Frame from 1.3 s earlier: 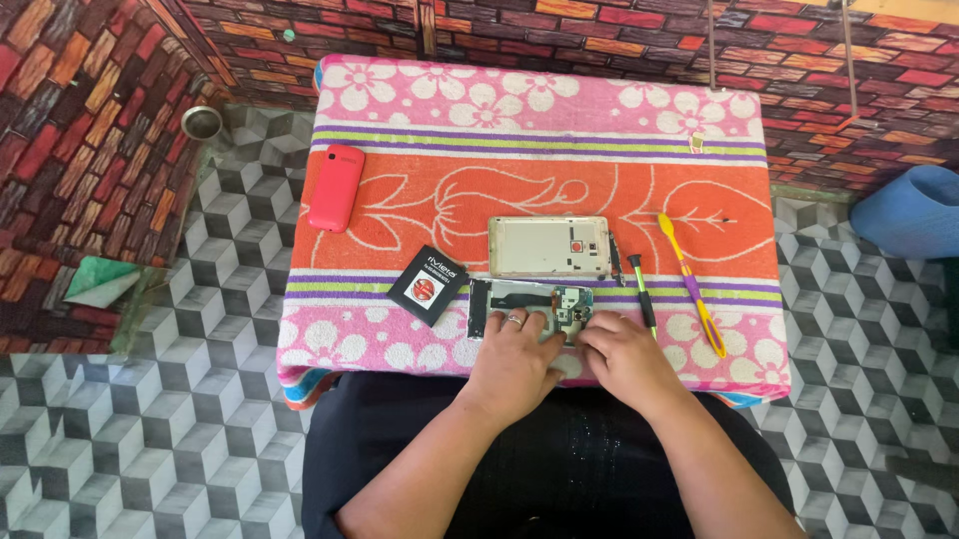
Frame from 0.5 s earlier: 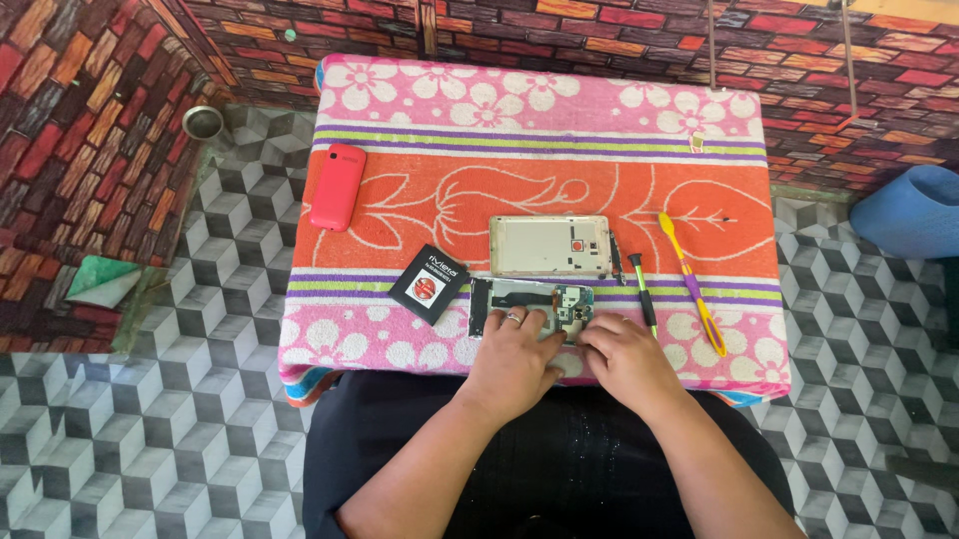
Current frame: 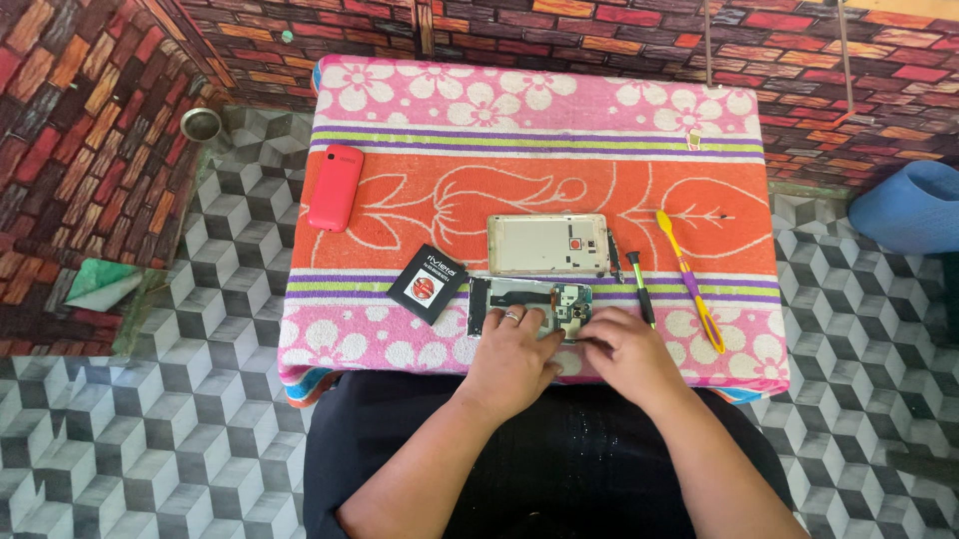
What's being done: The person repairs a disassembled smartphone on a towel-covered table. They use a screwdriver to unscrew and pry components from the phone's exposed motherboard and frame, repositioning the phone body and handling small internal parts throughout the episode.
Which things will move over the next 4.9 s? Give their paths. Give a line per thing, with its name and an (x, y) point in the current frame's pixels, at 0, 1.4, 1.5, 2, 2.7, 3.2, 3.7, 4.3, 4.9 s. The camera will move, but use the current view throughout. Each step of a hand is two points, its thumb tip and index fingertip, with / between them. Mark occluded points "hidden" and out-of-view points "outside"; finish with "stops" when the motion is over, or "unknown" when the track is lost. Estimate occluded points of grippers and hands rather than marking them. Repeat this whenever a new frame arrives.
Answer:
black and green screwdriver: (643, 295) (606, 326) (606, 326) (604, 324) (600, 328) (603, 327) (603, 322) (603, 329) (606, 331)
right hand: (585, 348)/(583, 334) (595, 340)/(635, 309) (595, 341)/(633, 309) (593, 339)/(630, 310) (591, 342)/(619, 317) (589, 337)/(619, 315) (598, 335)/(630, 307) (593, 339)/(621, 317) (593, 334)/(629, 326)

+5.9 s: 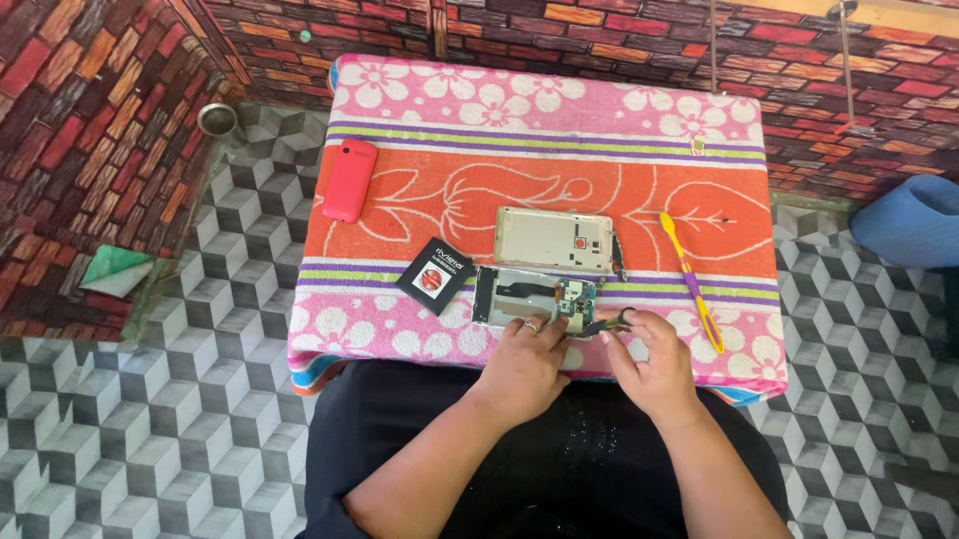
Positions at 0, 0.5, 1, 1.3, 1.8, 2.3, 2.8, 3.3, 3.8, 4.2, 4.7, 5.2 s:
black and green screwdriver: (604, 325) (603, 325) (598, 324) (599, 322) (601, 324) (601, 327) (606, 326) (618, 324) (672, 292) (671, 286) stops
opened smartphone body with exposed motherboard: (535, 301) (533, 305) (534, 305) (535, 304) (534, 304) (532, 305) (532, 305) (529, 305) (528, 307) (531, 309) (546, 320) (573, 319)
left hand: (562, 382)/(564, 338) (563, 388)/(564, 340) (564, 387)/(566, 341) (563, 386)/(566, 342) (564, 383)/(565, 341) (563, 382)/(566, 341) (567, 357)/(569, 335) (569, 347)/(571, 332) (564, 366)/(565, 337) (502, 332)/(476, 284) (501, 348)/(494, 305) (529, 355)/(508, 293)
right hand: (602, 338)/(630, 312) (598, 335)/(630, 314) (585, 331)/(610, 312) (588, 329)/(607, 313) (600, 334)/(624, 310) (598, 335)/(626, 316) (608, 335)/(643, 311) (615, 332)/(657, 312) (677, 296)/(734, 278) (673, 288)/(730, 269) (680, 289)/(738, 269) (684, 283)/(733, 260)

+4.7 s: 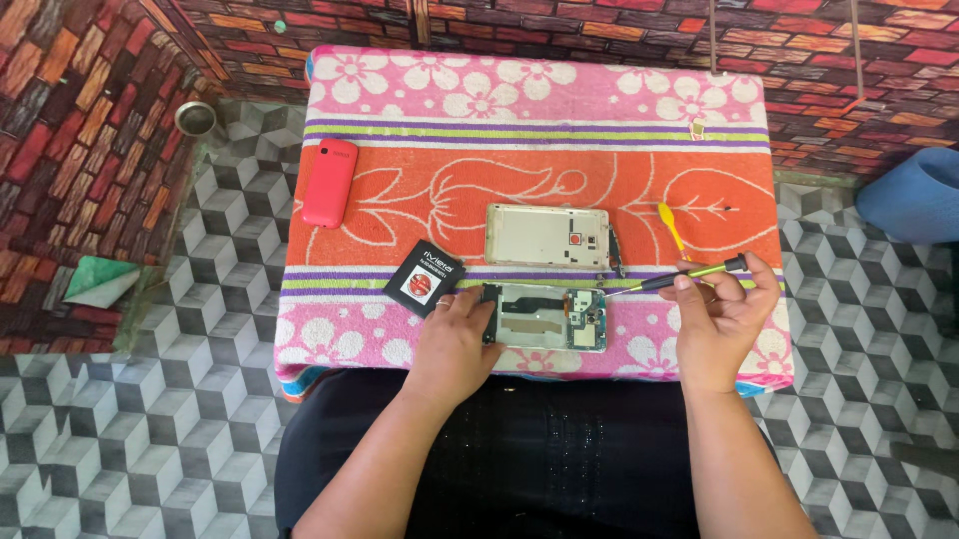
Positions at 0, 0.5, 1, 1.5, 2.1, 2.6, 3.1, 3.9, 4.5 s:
black and green screwdriver: (674, 279) (677, 276) (682, 274) (690, 275) (674, 273) (644, 277) (601, 277) (608, 274) (669, 269)
opened smartphone body with exposed motherboard: (544, 317) (571, 316) (573, 317) (572, 317) (569, 315) (572, 315) (572, 315) (573, 316) (578, 323)
left hand: (499, 347)/(490, 303) (528, 353)/(504, 291) (526, 345)/(509, 296) (527, 354)/(515, 302) (517, 353)/(511, 297) (524, 359)/(514, 322) (526, 354)/(515, 304) (527, 352)/(512, 280) (519, 364)/(515, 297)
right hand: (682, 281)/(742, 258) (685, 274)/(736, 248) (692, 273)/(740, 245) (704, 273)/(753, 250) (682, 274)/(731, 246) (653, 279)/(705, 247) (608, 282)/(658, 247) (615, 280)/(665, 244) (674, 276)/(740, 251)

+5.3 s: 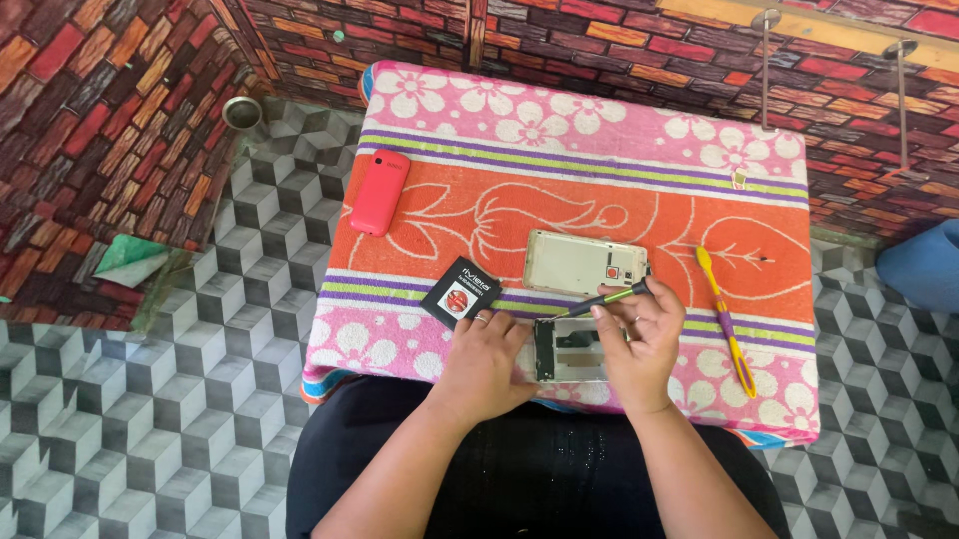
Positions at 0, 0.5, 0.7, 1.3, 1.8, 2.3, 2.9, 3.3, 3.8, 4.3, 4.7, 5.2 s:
black and green screwdriver: (596, 302) (579, 306) (580, 305) (570, 308) (567, 308) (564, 309) (570, 300) (563, 301) (563, 298) (565, 300) (562, 304) (560, 307)
left hand: (532, 390)/(528, 326) (538, 396)/(538, 343) stops
right hand: (598, 314)/(649, 282) (576, 319)/(613, 288) (576, 319)/(612, 287) (570, 319)/(598, 291) (563, 319)/(590, 297) (559, 312)/(588, 294) (570, 313)/(595, 289) (557, 312)/(578, 289) (563, 313)/(585, 288) (559, 314)/(584, 288) (553, 308)/(581, 286) (555, 312)/(576, 292)

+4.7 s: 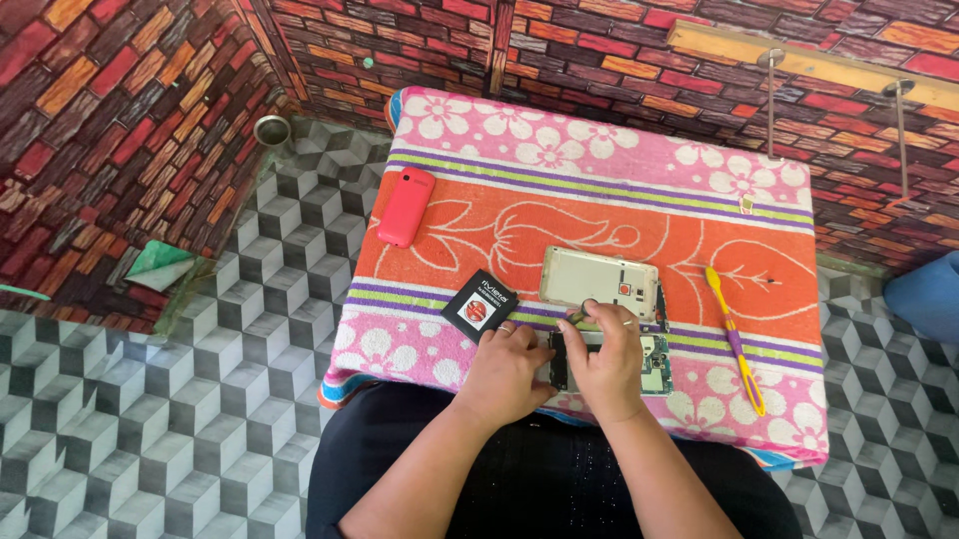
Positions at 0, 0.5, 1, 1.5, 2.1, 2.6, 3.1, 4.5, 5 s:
black and green screwdriver: (574, 319) (572, 322) (570, 323) (574, 327) (713, 363) (699, 341) (691, 334) (595, 277) (646, 293)
opened smartphone body with exposed motherboard: (607, 362) (607, 363) (607, 362) (606, 363) (604, 364) (578, 359) stops
left hand: (547, 393)/(551, 356) (545, 393)/(549, 356) (546, 396)/(549, 355) (543, 392)/(547, 356) (551, 402)/(553, 341) (527, 387)/(531, 338) (537, 389)/(531, 343) (547, 394)/(538, 351) (535, 385)/(534, 342)
right hand: (564, 323)/(592, 302) (566, 326)/(588, 308) (565, 332)/(583, 310) (568, 334)/(585, 316) (702, 375)/(766, 349) (691, 347)/(754, 321) (707, 337)/(746, 320) (591, 286)/(635, 249) (640, 299)/(698, 269)

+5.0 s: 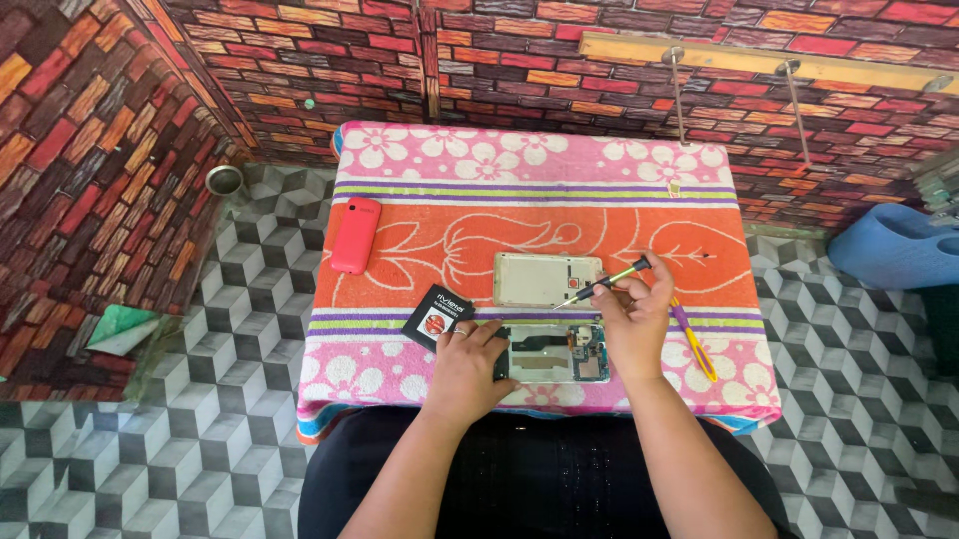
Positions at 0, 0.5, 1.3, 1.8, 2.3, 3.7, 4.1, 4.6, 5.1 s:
black and green screwdriver: (602, 283) (548, 277) (559, 278) (666, 325) (664, 349) (650, 348) (651, 349) stops
left hand: (513, 388)/(506, 346) (519, 393)/(509, 348) (520, 391)/(509, 345) (512, 383)/(504, 342) (569, 427)/(570, 369) stops
right hand: (598, 289)/(645, 253) (544, 281)/(582, 240) (556, 281)/(596, 242) (666, 333)/(720, 298) (664, 357)/(717, 325) (645, 359)/(695, 325) (647, 361)/(695, 325) (648, 361)/(695, 328) (642, 368)/(689, 338)

